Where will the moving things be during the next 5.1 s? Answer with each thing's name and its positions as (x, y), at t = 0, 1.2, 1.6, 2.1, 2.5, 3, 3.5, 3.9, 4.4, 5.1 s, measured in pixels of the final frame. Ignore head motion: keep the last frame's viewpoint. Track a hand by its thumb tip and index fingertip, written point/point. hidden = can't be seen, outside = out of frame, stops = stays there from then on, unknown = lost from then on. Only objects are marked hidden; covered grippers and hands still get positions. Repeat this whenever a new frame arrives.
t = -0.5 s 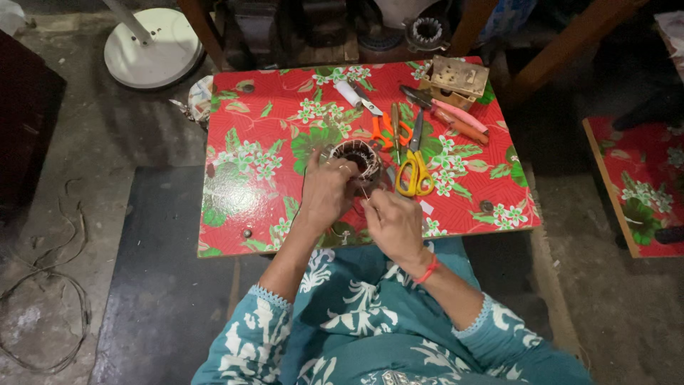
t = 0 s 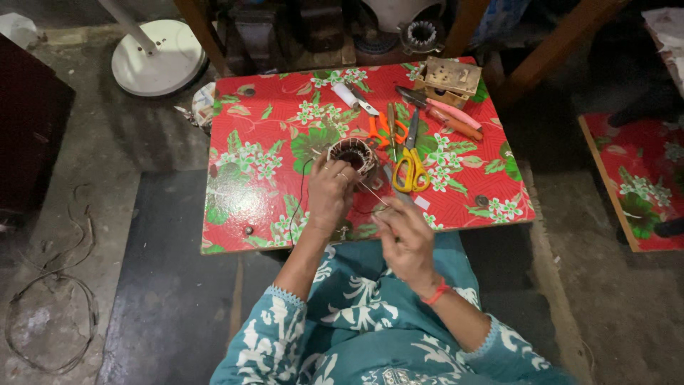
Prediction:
white lacing thread: (373, 194) (369, 201) (372, 203) (367, 202) (366, 200) (363, 194) (366, 199) (367, 198) (364, 180) (370, 191)
right hand: (377, 218)/(378, 214) (386, 213)/(399, 212) (398, 209)/(403, 208) (401, 197)/(401, 191) (382, 199)/(386, 196) (374, 199)/(378, 200) (403, 192)/(409, 174) (384, 169)/(383, 165) (372, 175)/(372, 171) (389, 182)/(386, 178)

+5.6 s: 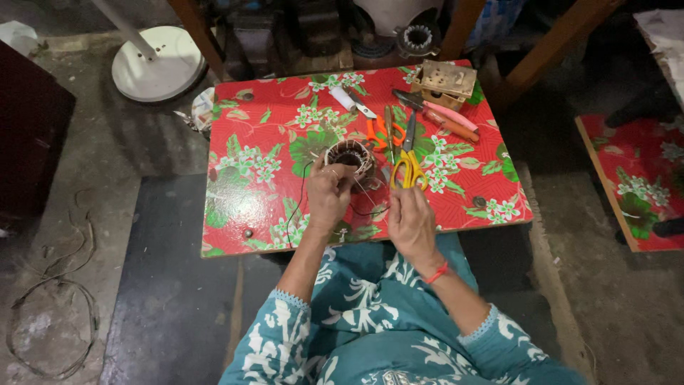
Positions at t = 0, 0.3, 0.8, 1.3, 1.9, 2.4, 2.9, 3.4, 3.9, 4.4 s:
white lacing thread: (368, 197) (365, 195) (362, 195) (360, 191) (377, 204) (390, 215) (374, 198) (366, 190) stops
right hand: (393, 198)/(394, 192) (379, 205)/(382, 204) (375, 206)/(377, 208) (370, 205)/(371, 200) (369, 179)/(370, 166) (365, 180)/(349, 168) (372, 163)/(361, 150) (367, 204)/(370, 170) (369, 196)/(376, 175) (366, 197)/(371, 173)

